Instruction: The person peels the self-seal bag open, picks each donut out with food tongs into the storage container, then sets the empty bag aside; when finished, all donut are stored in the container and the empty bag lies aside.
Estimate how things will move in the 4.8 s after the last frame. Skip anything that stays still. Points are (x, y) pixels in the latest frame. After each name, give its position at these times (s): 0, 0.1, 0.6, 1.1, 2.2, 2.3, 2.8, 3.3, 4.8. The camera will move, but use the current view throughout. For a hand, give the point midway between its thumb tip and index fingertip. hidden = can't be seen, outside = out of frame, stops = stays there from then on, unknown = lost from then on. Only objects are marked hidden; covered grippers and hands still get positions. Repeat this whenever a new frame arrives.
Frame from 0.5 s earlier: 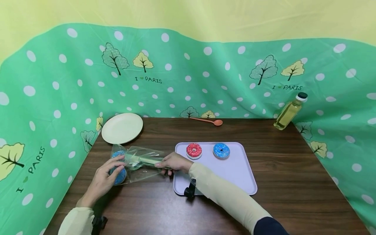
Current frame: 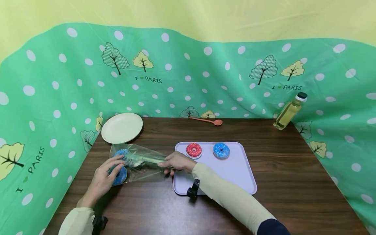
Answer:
metal food tongs: (150, 161) (152, 161) (168, 164) (188, 167) (250, 180) (251, 181) (249, 181) (240, 179) (188, 164)
blue donut with dark sprinkles: (123, 157) (124, 157) (139, 160) (157, 159) (210, 171) (209, 171) (209, 171) (202, 172) (196, 174)
right hand: (165, 168) (168, 168) (186, 172) (208, 175) (273, 191) (275, 193) (273, 192) (263, 191) (209, 172)

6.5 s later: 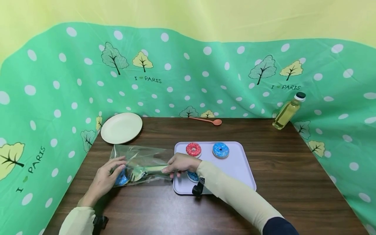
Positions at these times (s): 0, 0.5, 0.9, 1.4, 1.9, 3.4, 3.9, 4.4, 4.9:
metal food tongs: (151, 170) (154, 169) (167, 163) (187, 159) (205, 160) (264, 183) (267, 181) (275, 171) (276, 172)
blue donut with light sprinkles: (122, 176) (123, 173) (136, 166) (156, 156) (173, 154) (225, 172) stops
right hand: (170, 174) (172, 172) (185, 169) (206, 166) (226, 170) (288, 195) (291, 194) (293, 185) (289, 178)

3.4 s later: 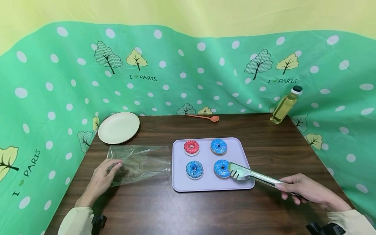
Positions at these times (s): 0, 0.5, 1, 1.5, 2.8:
metal food tongs: (261, 178) (264, 176) (272, 166) (274, 167) (268, 163)
right hand: (286, 190) (289, 188) (290, 179) (287, 173) (283, 177)

